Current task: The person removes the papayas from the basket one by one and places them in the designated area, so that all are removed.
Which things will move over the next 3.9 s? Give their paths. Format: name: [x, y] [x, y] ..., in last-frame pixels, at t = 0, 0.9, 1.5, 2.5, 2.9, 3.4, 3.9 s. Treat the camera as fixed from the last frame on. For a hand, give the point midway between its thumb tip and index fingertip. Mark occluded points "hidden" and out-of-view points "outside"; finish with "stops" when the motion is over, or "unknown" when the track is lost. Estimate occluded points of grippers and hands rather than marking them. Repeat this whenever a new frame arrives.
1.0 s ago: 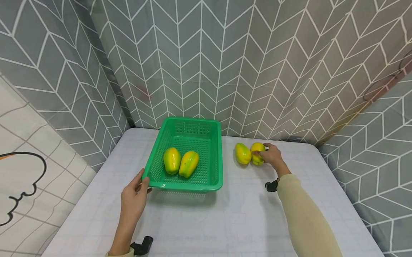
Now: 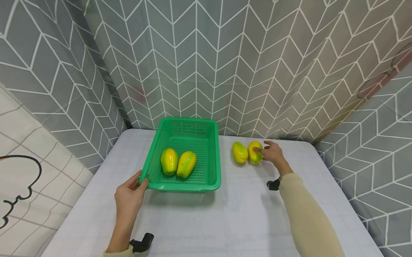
green plastic basket: [184, 155] [184, 160] [185, 162] [184, 166] stops
left hand: [139, 176] [138, 182] [137, 186] [135, 191] stops
right hand: [260, 145] [257, 137] [248, 130] [222, 126] [212, 127] [200, 129] [188, 133]

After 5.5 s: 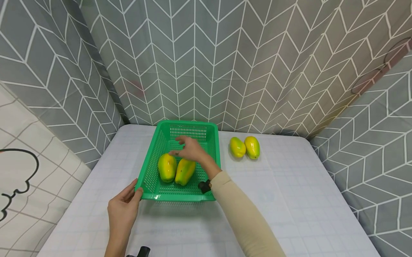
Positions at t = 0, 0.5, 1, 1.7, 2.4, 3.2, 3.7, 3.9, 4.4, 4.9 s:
yellow-green papaya: [167, 167] [167, 167] [167, 167] [165, 169] [165, 169] [166, 167] [168, 166] [168, 164] [171, 162] [176, 157]
right hand: [170, 147] [167, 152] [164, 157] [160, 160] [159, 161] [160, 160] [161, 157] [162, 156] [165, 153] [170, 149]

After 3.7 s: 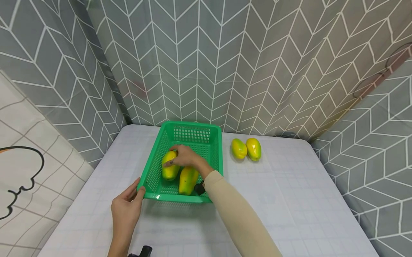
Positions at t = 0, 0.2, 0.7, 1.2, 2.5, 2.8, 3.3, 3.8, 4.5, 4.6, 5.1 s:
yellow-green papaya: [171, 166] [170, 164] [173, 162] [178, 157] [198, 146] [204, 143] [213, 141] [225, 140] [243, 143] [246, 144] [258, 146]
right hand: [164, 157] [164, 156] [167, 153] [173, 149] [194, 137] [200, 134] [211, 133] [223, 131] [242, 136] [244, 136] [256, 138]

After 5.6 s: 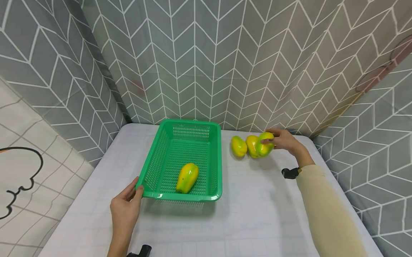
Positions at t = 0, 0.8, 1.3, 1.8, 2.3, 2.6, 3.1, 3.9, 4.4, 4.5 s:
right hand: [264, 136] [272, 139] [270, 142] [268, 142] [269, 142] [269, 142] [268, 142] [271, 142] [272, 136] [271, 134]

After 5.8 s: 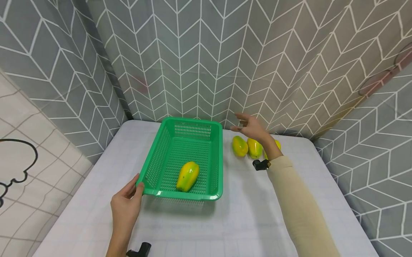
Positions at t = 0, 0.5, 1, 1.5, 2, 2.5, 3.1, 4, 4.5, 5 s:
yellow-green papaya: [188, 176] [188, 176] [188, 176] [188, 176] [188, 176] [188, 176] [188, 176] [188, 176] [183, 177] [180, 177]
right hand: [233, 121] [220, 122] [206, 124] [195, 128] [189, 132] [182, 138] [178, 150] [175, 168] [174, 170] [170, 171]

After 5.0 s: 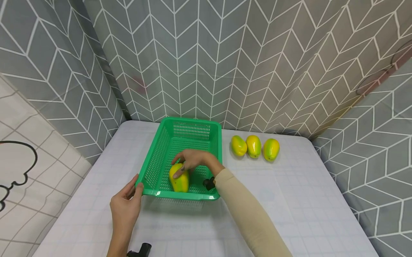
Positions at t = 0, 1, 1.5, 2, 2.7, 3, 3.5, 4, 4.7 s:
yellow-green papaya: [179, 178] [176, 179] [177, 176] [178, 172] [181, 163] [183, 159] [189, 152] [200, 147] [215, 142]
right hand: [169, 172] [163, 176] [165, 172] [166, 167] [170, 156] [173, 151] [180, 144] [192, 138] [209, 132]

